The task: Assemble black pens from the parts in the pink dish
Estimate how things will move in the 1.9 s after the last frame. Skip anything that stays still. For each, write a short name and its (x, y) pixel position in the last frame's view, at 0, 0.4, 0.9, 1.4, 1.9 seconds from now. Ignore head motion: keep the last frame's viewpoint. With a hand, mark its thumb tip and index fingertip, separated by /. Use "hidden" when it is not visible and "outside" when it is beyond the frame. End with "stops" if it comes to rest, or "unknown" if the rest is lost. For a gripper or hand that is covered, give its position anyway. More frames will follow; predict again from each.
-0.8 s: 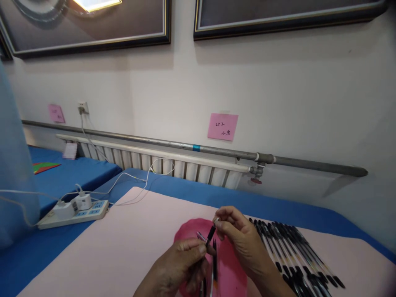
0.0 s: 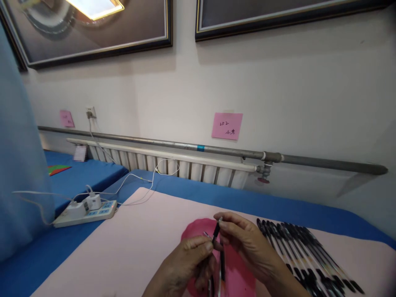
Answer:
black gel pen: (215, 235) (215, 233) (208, 225) (213, 229) (215, 231)
left hand: (212, 240)/(221, 246) (214, 237)/(219, 249) (209, 231)/(214, 241) (211, 233)/(217, 247) (213, 236)/(220, 249)
right hand: (220, 220)/(215, 217) (220, 213)/(211, 211) (225, 210)/(215, 208) (221, 214)/(212, 211) (220, 215)/(212, 212)

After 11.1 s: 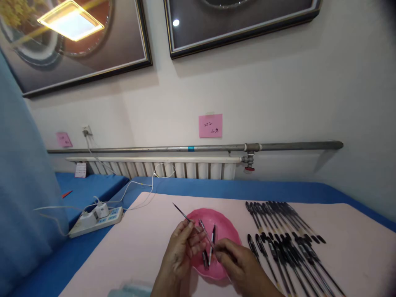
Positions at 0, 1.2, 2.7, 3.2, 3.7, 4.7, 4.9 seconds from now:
clear pen barrel with black grip: (205, 235) (191, 234) (181, 208) (181, 208) (187, 213) (209, 227) (211, 228)
thin black ink refill: (185, 216) (215, 218) (197, 226) (196, 230) (201, 236) (217, 240) (218, 240)
left hand: (195, 221)/(191, 223) (194, 223)/(194, 225) (181, 204)/(179, 203) (181, 203)/(180, 203) (187, 207)/(185, 206) (209, 216)/(204, 218) (210, 216)/(205, 217)
right hand: (216, 250)/(217, 259) (222, 240)/(222, 247) (218, 260)/(215, 263) (218, 264)/(216, 270) (219, 262)/(216, 269) (224, 248)/(221, 253) (224, 248)/(220, 253)

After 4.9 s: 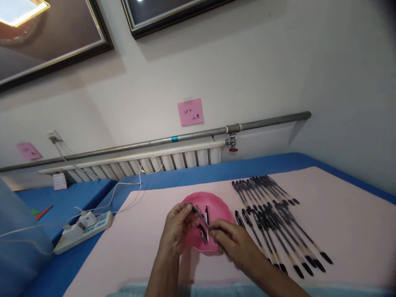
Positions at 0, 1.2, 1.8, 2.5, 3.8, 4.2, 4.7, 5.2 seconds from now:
clear pen barrel with black grip: (198, 214) (196, 215) (200, 217) (207, 217) (163, 220) (162, 226) (153, 220) (158, 216)
left hand: (195, 203)/(191, 205) (190, 201)/(188, 204) (198, 204)/(195, 207) (209, 208)/(206, 210) (157, 212)/(159, 207) (160, 213)/(161, 213) (151, 217)/(150, 211) (158, 210)/(161, 204)
right hand: (212, 230)/(209, 236) (212, 234)/(209, 240) (211, 230)/(208, 236) (216, 223)/(215, 231) (203, 207)/(204, 215) (207, 210)/(207, 217) (209, 204)/(209, 210) (199, 217)/(201, 226)

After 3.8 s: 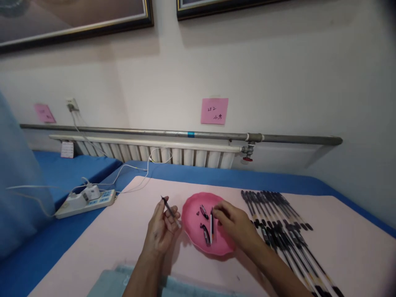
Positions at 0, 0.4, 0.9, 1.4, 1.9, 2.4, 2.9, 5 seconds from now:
clear pen barrel with black grip: (170, 211) (168, 216) (158, 209) (166, 206) (182, 211) (199, 221) (197, 221) (190, 210)
small silver pen tip: hidden hidden hidden hidden hidden (206, 202) (204, 204) (194, 199)
left hand: (165, 202)/(168, 198) (167, 203)/(169, 203) (156, 205)/(156, 199) (167, 199)/(169, 195) (185, 205)/(189, 206) (199, 217)/(204, 224) (198, 215)/(199, 228) (191, 210)/(196, 216)
right hand: (216, 209)/(215, 217) (216, 212)/(215, 220) (220, 207)/(218, 213) (206, 217)/(206, 227) (204, 215)/(203, 221) (207, 198)/(205, 194) (204, 204)/(205, 203) (204, 208)/(201, 211)

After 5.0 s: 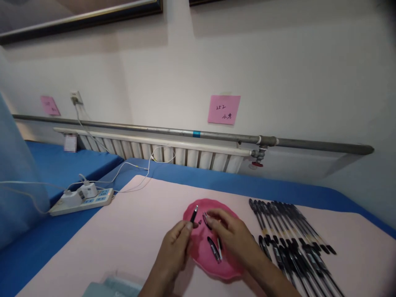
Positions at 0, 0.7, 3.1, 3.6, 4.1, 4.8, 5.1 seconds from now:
clear pen barrel with black grip: (192, 221) (204, 234) hidden (341, 285) stops
black pen cap with clip: (213, 248) (221, 207) hidden hidden hidden hidden hidden
clear pen barrel with black grip: (220, 247) (220, 247) (220, 247) (220, 247) (220, 247) (215, 223) (215, 228)
small silver pen tip: (197, 207) (211, 220) hidden hidden hidden hidden hidden
left hand: (193, 221)/(197, 227) (204, 233)/(208, 246) outside/(362, 281) (205, 215)/(204, 213) (185, 218)/(190, 215) (197, 215)/(200, 213) (207, 212)/(209, 214)
right hand: (207, 220)/(204, 223) (223, 204)/(223, 198) unknown

